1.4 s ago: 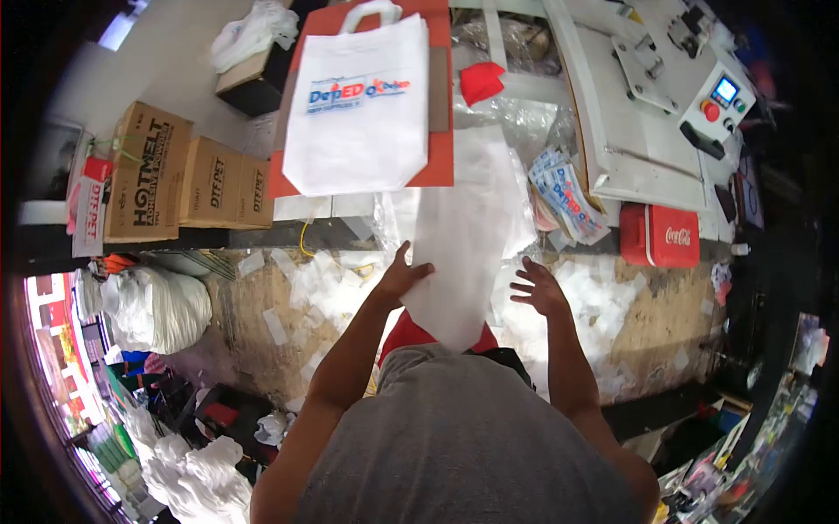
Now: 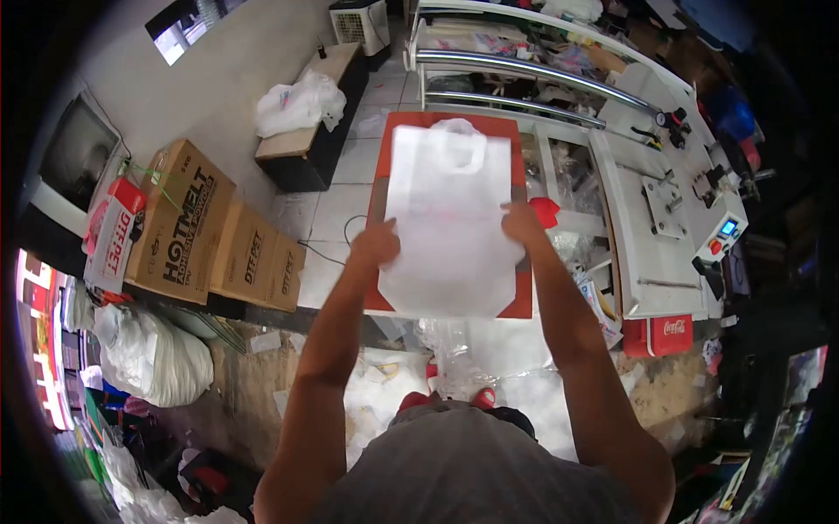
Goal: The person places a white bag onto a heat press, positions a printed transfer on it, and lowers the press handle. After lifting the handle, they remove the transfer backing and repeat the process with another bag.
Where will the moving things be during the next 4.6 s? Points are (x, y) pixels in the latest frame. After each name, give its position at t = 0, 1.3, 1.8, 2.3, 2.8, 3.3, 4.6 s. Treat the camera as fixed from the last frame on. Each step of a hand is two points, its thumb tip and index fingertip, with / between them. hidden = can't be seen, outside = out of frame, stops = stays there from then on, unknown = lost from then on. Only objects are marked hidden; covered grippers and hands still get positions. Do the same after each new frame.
DepED logo transfer film: hidden hidden hidden hidden (573, 359) (455, 219) (450, 214)
left hand: (391, 233)/(391, 215) (375, 264)/(372, 248) (365, 400)/(359, 402) (431, 423)/(424, 424) (538, 372)/(534, 361) (402, 208)/(397, 200) (403, 240)/(404, 221)
right hand: (507, 213)/(502, 200) (511, 247)/(522, 228) (601, 342)/(606, 341) (610, 333)/(613, 331) (583, 349)/(583, 346) (520, 223)/(528, 215) (481, 251)/(488, 231)

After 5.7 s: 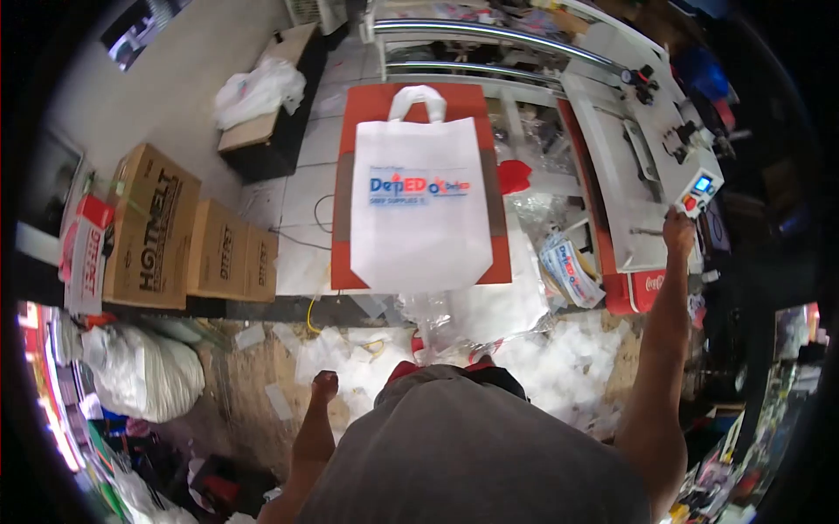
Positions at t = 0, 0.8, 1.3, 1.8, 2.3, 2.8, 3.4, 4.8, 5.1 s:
DepED logo transfer film: hidden (631, 192) (631, 192) (631, 192) (631, 192) (631, 192) (577, 186) hidden hidden
sliding heat press head with control box and handle: (642, 168) (506, 172) (423, 174) (432, 156) stops
left hand: (334, 373)/(335, 377) (403, 375)/(405, 378) (461, 449)/(460, 448) (450, 441)/(451, 445) (554, 326)/(554, 321) (667, 217)/(666, 208) (574, 198)/(569, 197) (474, 315)/(459, 315) (474, 319)/(462, 324)
right hand: (672, 203)/(674, 216) (564, 216)/(559, 207) (464, 220)/(455, 202) (608, 295)/(607, 287) (684, 238)/(683, 233) (665, 214)/(667, 208) (667, 213)/(667, 208) (601, 343)/(602, 341) (596, 341)/(596, 337)

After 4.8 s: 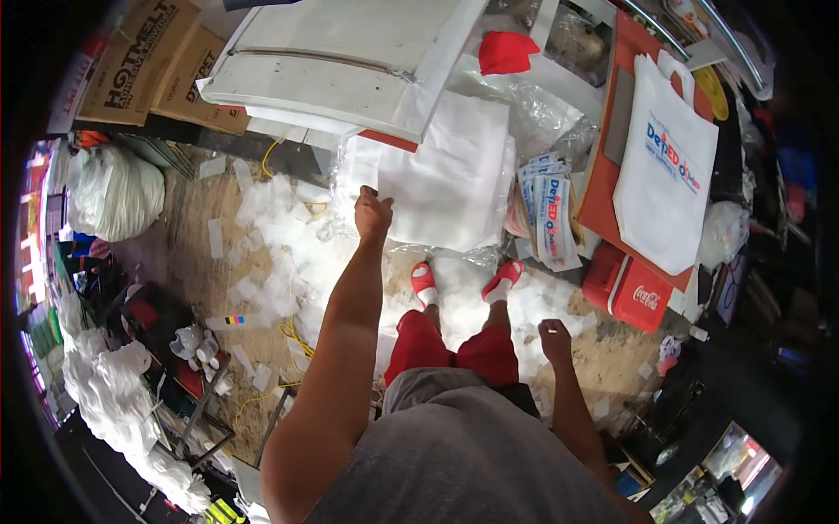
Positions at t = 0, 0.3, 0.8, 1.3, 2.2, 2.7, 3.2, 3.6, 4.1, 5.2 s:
white tote bag: (433, 173) (433, 174) (437, 177) (446, 258) (732, 128) (668, 173) (668, 173) (668, 174) (664, 172) (660, 182)
left hand: (392, 199)/(373, 191) (385, 202)/(369, 201) (390, 205)/(378, 204) (383, 293)/(376, 269) (710, 104)/(725, 80) (642, 160)/(648, 137) (641, 181)/(640, 161) (642, 181)/(641, 162) (637, 172)/(623, 153) (575, 173)/(566, 163)
right hand: (541, 321)/(544, 320) (534, 314)/(538, 310) (529, 318)/(533, 317) (500, 283)/(510, 244) (755, 203)/(759, 187) (702, 229)/(708, 215) (697, 234)/(707, 220) (696, 235)/(705, 221) (695, 235)/(705, 221) (707, 282)/(703, 277)

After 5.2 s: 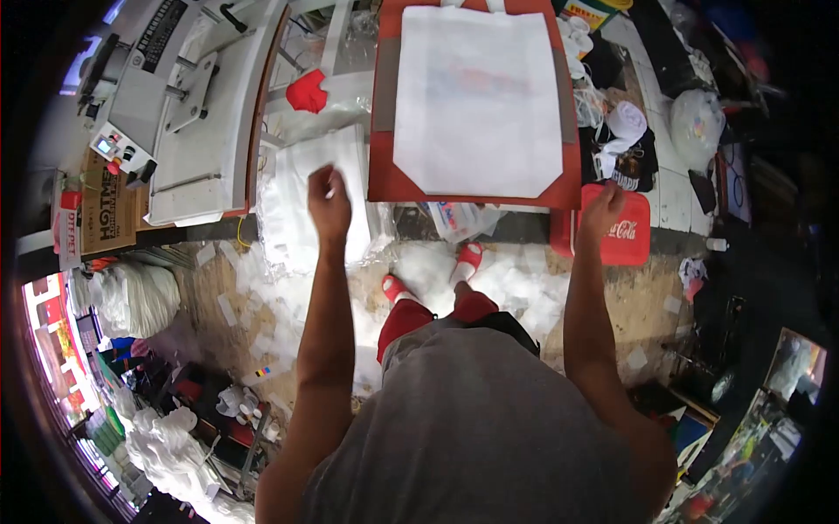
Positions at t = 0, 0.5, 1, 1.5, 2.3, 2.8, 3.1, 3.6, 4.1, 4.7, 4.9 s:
DepED logo transfer film: hidden hidden (461, 219) (442, 297) (480, 79) stops
sliding heat press head with control box and handle: (199, 111) (199, 111) (199, 111) (199, 111) (199, 111) (199, 111) (199, 111) (199, 111) (199, 111) (175, 123) (182, 116)
left hand: (334, 170)/(332, 165) (337, 362)/(333, 359) (323, 344)/(320, 342) (413, 285)/(417, 260) (419, 64)/(405, 48) (433, 109)/(427, 84) (431, 110)/(425, 84) (432, 111)/(425, 85) (358, 156)/(349, 136) (355, 401)/(357, 403) (364, 408)/(367, 409)
right hand: (610, 183)/(607, 180) (462, 213)/(480, 204) (481, 201)/(487, 201) (470, 249)/(468, 243) (524, 117)/(532, 94) (525, 118)/(534, 95) (524, 119)/(532, 98) (525, 121)/(532, 99) (518, 108)/(524, 88) (130, 198)/(124, 190) (142, 183)/(136, 176)

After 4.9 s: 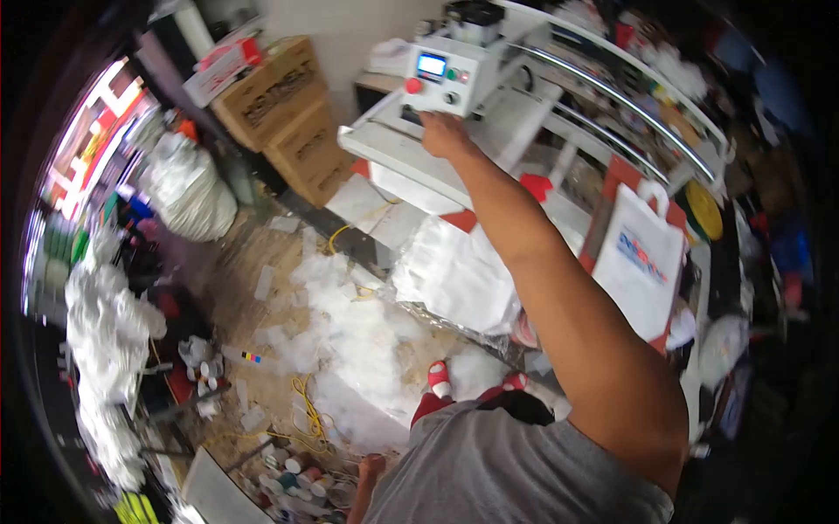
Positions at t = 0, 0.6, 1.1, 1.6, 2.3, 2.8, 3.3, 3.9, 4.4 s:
white tote bag: hidden hidden hidden hidden hidden hidden hidden (486, 278) (467, 274)
DepED logo transfer film: hidden (448, 139) (448, 139) (448, 139) (448, 139) (449, 146) (318, 223) hidden hidden
sliding heat press head with control box and handle: (448, 115) (545, 170) (635, 227) (651, 225) (614, 184) stops
left hand: (379, 455)/(379, 457) (364, 357)/(364, 360) (391, 335)/(391, 333) (361, 285)/(362, 285) (432, 163)/(434, 159) (447, 130)/(442, 132) (321, 248)/(316, 247) (358, 297)/(347, 297) (390, 295)/(385, 300)
right hand: (430, 126)/(423, 114) (538, 179)/(547, 177) (623, 229)/(628, 240) (659, 257)/(665, 263) (489, 165)/(508, 164) (488, 177)/(511, 186) (520, 239)/(525, 246) (496, 313)/(506, 318) (470, 327)/(472, 333)

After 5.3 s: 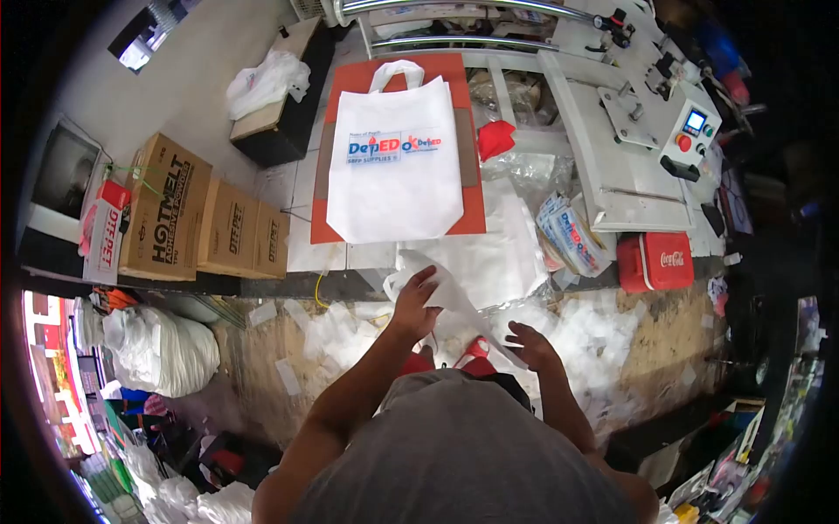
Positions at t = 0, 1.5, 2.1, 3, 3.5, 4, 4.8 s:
white tote bag: (443, 291) (388, 157) (353, 131) (335, 52) (351, 50) (368, 78) (381, 154)
left hand: (437, 287)/(438, 272) (334, 174)/(331, 153) (287, 116)/(287, 95) (199, 26)/(210, 7) (245, 14)/(252, 11) (302, 96)/(302, 79) (344, 155)/(342, 134)
right hand: (516, 317)/(511, 323) (445, 163)/(443, 148) (393, 57)/(381, 48) outside outside (444, 83)/(443, 76) (424, 144)/(427, 119)

